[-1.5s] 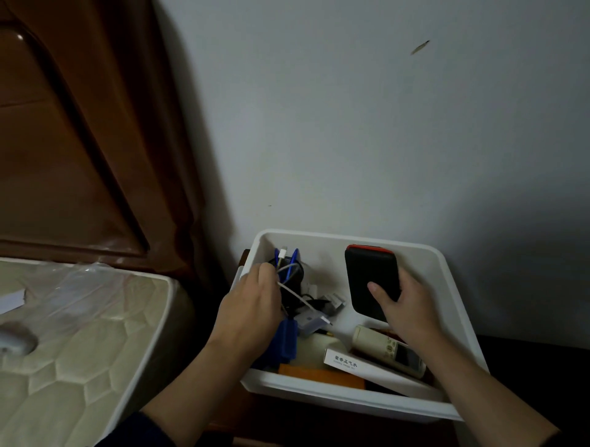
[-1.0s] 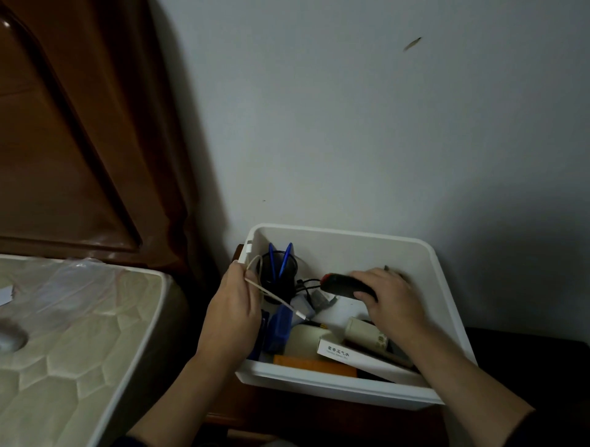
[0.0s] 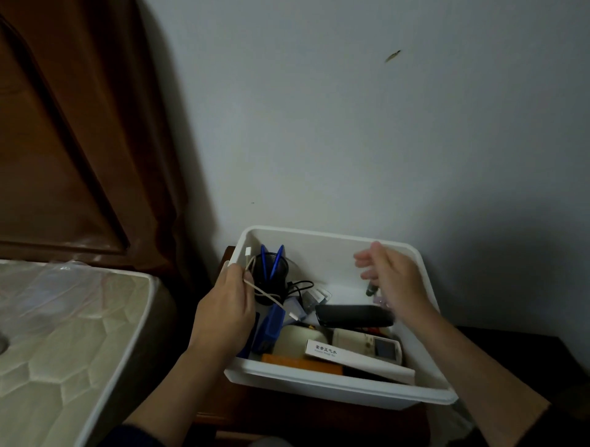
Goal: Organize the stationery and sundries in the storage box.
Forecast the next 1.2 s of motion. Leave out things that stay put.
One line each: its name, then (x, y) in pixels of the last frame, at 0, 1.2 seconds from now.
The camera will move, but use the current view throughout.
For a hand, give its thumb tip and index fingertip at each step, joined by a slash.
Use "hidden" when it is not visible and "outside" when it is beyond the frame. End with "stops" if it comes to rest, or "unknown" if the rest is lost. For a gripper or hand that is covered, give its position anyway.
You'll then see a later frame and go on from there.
white charging cable: (254, 285) (250, 234)
left hand: (250, 275)/(250, 285) (224, 210)/(215, 224)
right hand: (376, 245)/(357, 257) (263, 257)/(264, 280)

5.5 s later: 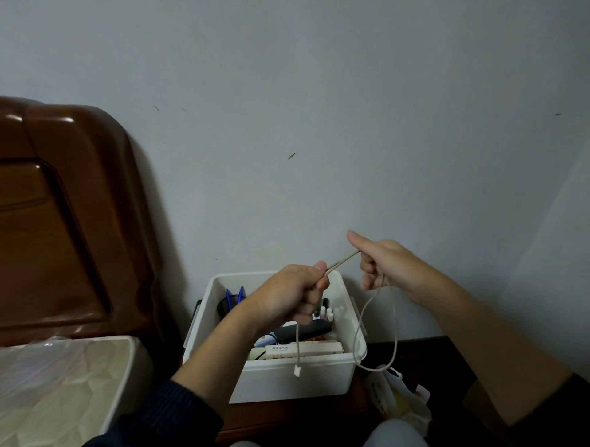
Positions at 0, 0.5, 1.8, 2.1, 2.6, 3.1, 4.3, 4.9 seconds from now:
white charging cable: (344, 261) (358, 257) (334, 276) (335, 275) (328, 259) (342, 265) (325, 263) (321, 294)
left hand: (323, 264)/(316, 288) (322, 272)/(320, 298) (321, 276)/(336, 309) (323, 276)/(338, 311) (314, 263)/(317, 283) (377, 298)/(375, 311) (360, 289)/(362, 323) (303, 289)/(306, 309)
right hand: (347, 233)/(367, 262) (385, 221)/(410, 250) (335, 245)/(342, 272) (338, 244)/(346, 271) (335, 241)/(364, 269) (335, 206)/(346, 232) (327, 218)/(324, 225) (300, 301)/(299, 297)

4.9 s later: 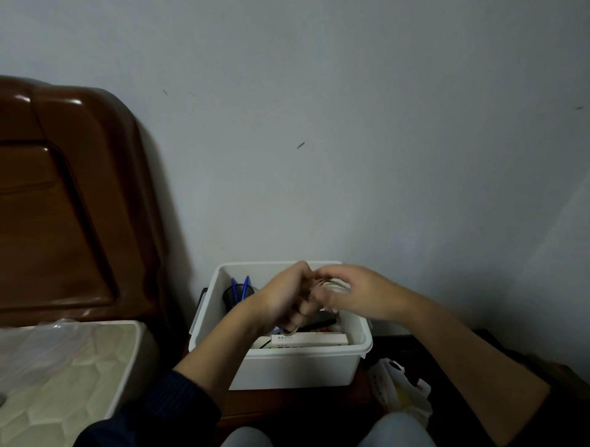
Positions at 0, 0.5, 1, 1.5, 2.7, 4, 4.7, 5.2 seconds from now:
white charging cable: (330, 285) (307, 272) (269, 266) (239, 262) hidden (234, 293) stops
small blue box: (240, 336) (240, 336) (240, 336) (240, 336) (240, 336) (240, 336) (240, 336) (236, 350)
left hand: (311, 279)/(314, 299) (293, 262)/(290, 288) (260, 249)/(297, 271) (227, 244)/(249, 255) (207, 292)/(213, 297) (210, 294)/(206, 290) (206, 291)/(203, 285) (206, 292)/(196, 292)
right hand: (309, 291)/(307, 287) (315, 254)/(313, 284) (271, 271)/(266, 285) (236, 266)/(228, 272) (242, 302)/(237, 293) (249, 298)/(250, 302) (277, 292)/(273, 289) (232, 345)/(245, 327)

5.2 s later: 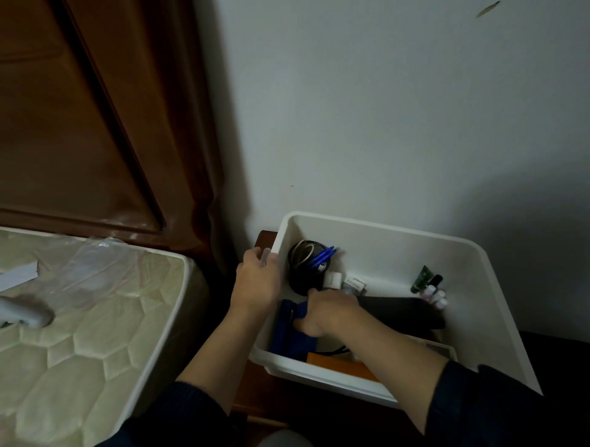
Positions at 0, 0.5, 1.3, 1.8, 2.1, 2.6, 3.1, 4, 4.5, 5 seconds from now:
small blue box: (301, 334) (302, 332) (381, 284) (390, 298) (368, 290) (359, 285) (376, 300) stops
orange medicine box: (342, 367) (342, 367) (342, 367) (342, 367) (354, 369) (355, 369) (355, 365) (322, 279) (320, 268) (240, 241)
white and green medicine box: (405, 363) (405, 363) (405, 363) (405, 363) (405, 363) (405, 363) (405, 363) (410, 324) (360, 288) (261, 231)
left hand: (269, 251)/(255, 244) (270, 250)/(264, 248) (293, 262)/(287, 247) (351, 363)/(344, 352) (328, 359)/(334, 355) (328, 361)/(337, 350) (333, 355)/(348, 346) (319, 299)/(307, 288) (334, 257)/(332, 248) (289, 260)/(234, 214)
right hand: (296, 324)/(312, 299) (292, 319)/(312, 315) (384, 271)/(391, 282) (391, 287)/(393, 296) (367, 285)/(370, 292) (365, 277)/(366, 288) (383, 290)/(373, 286) (402, 314)/(398, 299) (361, 251)/(333, 259) (309, 294)/(302, 286)

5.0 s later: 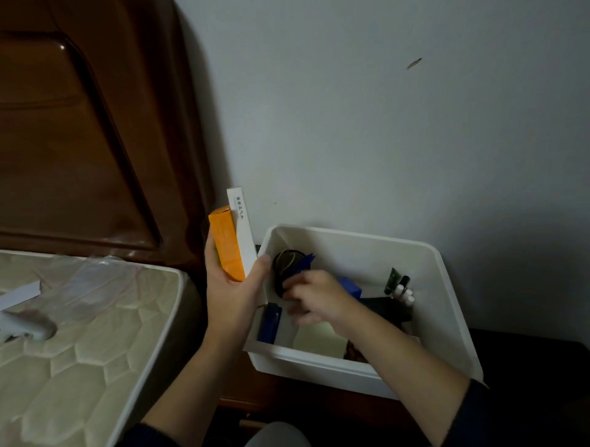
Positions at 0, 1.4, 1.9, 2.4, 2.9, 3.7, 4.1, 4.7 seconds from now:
orange medicine box: (227, 244) (246, 258) (241, 257) (248, 252) (216, 253) (220, 252) (221, 252) (227, 250)
white and green medicine box: (242, 233) (264, 253) (259, 250) (278, 266) (275, 294) (270, 295) (264, 296) (268, 304)
blue stapler: (269, 323) (337, 332) (333, 329) stops
left hand: (267, 258)/(222, 224) (284, 282)/(233, 236) (282, 276)/(232, 236) (247, 263)/(257, 257) (222, 260)/(224, 256) (226, 259)/(223, 254) (226, 260)/(225, 255) (232, 260)/(224, 253)
right hand: (289, 292)/(283, 286) (346, 342)/(337, 319) (278, 266)/(285, 231) (266, 275)/(277, 234) (264, 297)/(277, 265) (267, 284)/(261, 301) (250, 305)/(257, 293) (264, 305)/(266, 315)

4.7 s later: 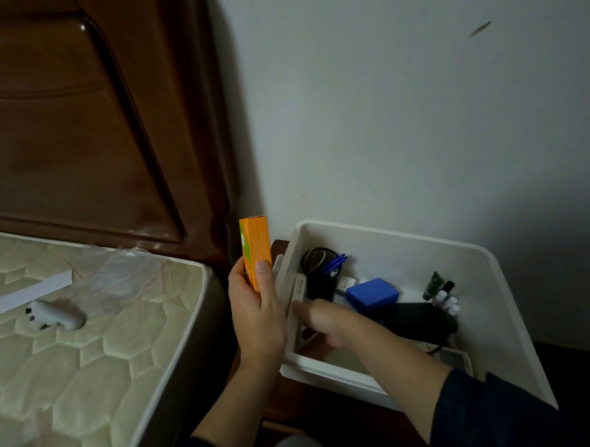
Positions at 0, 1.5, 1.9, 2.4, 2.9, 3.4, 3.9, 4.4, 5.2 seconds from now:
small blue box: (372, 296) (372, 296) (372, 296) (372, 296) (372, 296) (372, 296) (397, 295) (390, 289) (368, 336)
orange medicine box: (255, 252) (325, 315) (308, 323) (310, 329) (324, 325) (341, 321) stops
blue stapler: (390, 363) (390, 363) (390, 363) (390, 363) (399, 354) (479, 325) (588, 311) (584, 283) (561, 303)
left hand: (260, 261)/(250, 252) (268, 271)/(253, 250) (271, 272)/(264, 255) (282, 290)/(278, 265) (332, 308)/(332, 296) (324, 307)/(326, 313) (395, 311)/(386, 281) (401, 303)/(387, 277) (368, 349)/(360, 303)
right hand: (291, 308)/(292, 318) (316, 288)/(333, 269) (297, 318)/(299, 311) (311, 330)/(314, 305) (368, 348)/(389, 346) (414, 282)/(417, 300) (472, 293)/(474, 293) (475, 289)/(478, 291) (464, 290)/(471, 292)

